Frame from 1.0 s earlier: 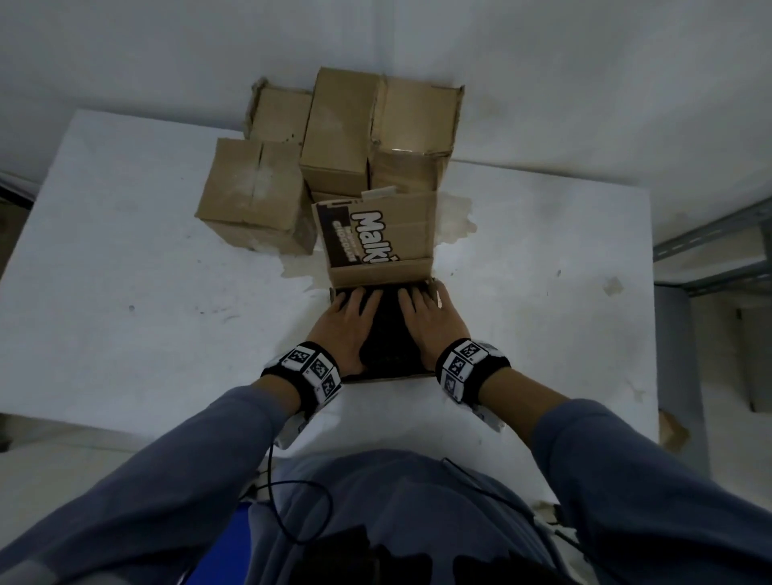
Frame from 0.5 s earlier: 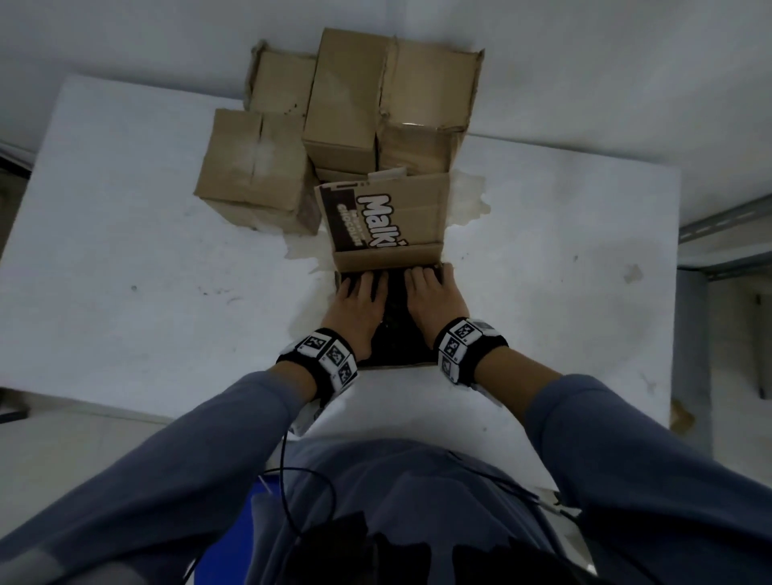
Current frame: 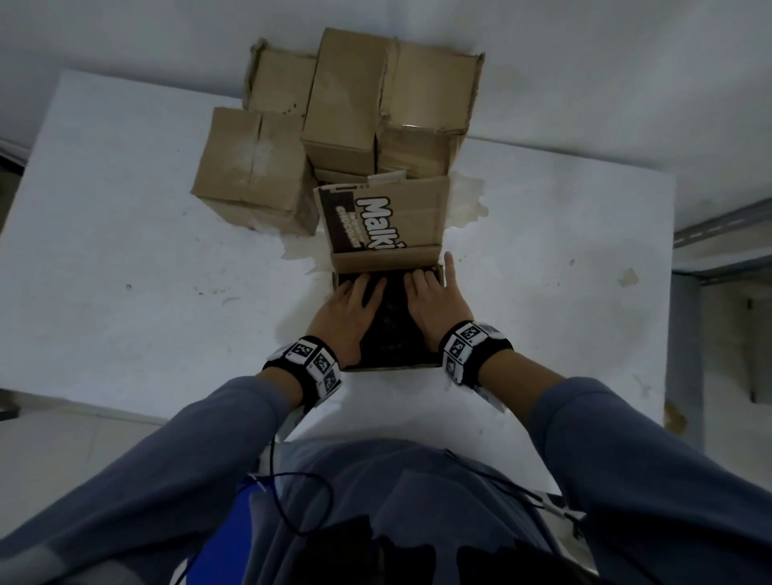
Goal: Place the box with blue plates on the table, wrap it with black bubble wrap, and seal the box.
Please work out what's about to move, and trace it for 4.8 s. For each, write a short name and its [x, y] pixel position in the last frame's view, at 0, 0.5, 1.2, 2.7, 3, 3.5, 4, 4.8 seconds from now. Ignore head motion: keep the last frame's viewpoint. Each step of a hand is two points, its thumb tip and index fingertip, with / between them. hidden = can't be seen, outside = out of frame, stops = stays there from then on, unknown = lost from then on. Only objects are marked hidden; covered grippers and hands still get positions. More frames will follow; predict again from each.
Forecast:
flat cardboard box with white label: [387, 289] [387, 289] [387, 289] [392, 310] [393, 345] [387, 345] [386, 327] [387, 316]
black bubble wrap: [391, 322] [390, 324] [391, 325] [401, 340] [401, 340] [401, 340] hidden hidden
left hand: [360, 348]/[378, 278] [385, 354]/[380, 281] [375, 367]/[381, 300] [366, 262]/[365, 262] [368, 287]/[390, 313] [381, 348]/[393, 355] [391, 390]/[391, 389] [386, 373]/[362, 372]
right hand: [422, 313]/[414, 282] [405, 357]/[412, 276] [403, 359]/[411, 279] [438, 248]/[439, 230] [412, 317]/[414, 295] [390, 376]/[394, 373] [398, 380]/[389, 348] [375, 363]/[391, 319]

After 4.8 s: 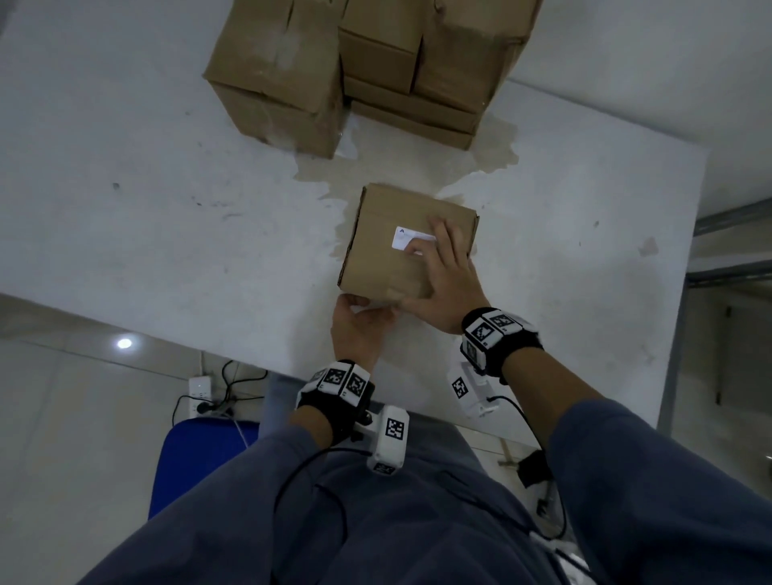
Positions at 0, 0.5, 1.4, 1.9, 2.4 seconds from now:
flat cardboard box with white label: [407, 247] [416, 244] [416, 239] [410, 241] [285, 100]
left hand: [396, 311]/[372, 307] [403, 294]/[404, 222] [400, 302]/[402, 221] [371, 253]/[366, 237] [227, 106]/[205, 81]
right hand: [390, 294]/[409, 252] [397, 309]/[410, 247] [397, 304]/[424, 226] [422, 253]/[457, 240] [304, 129]/[351, 98]

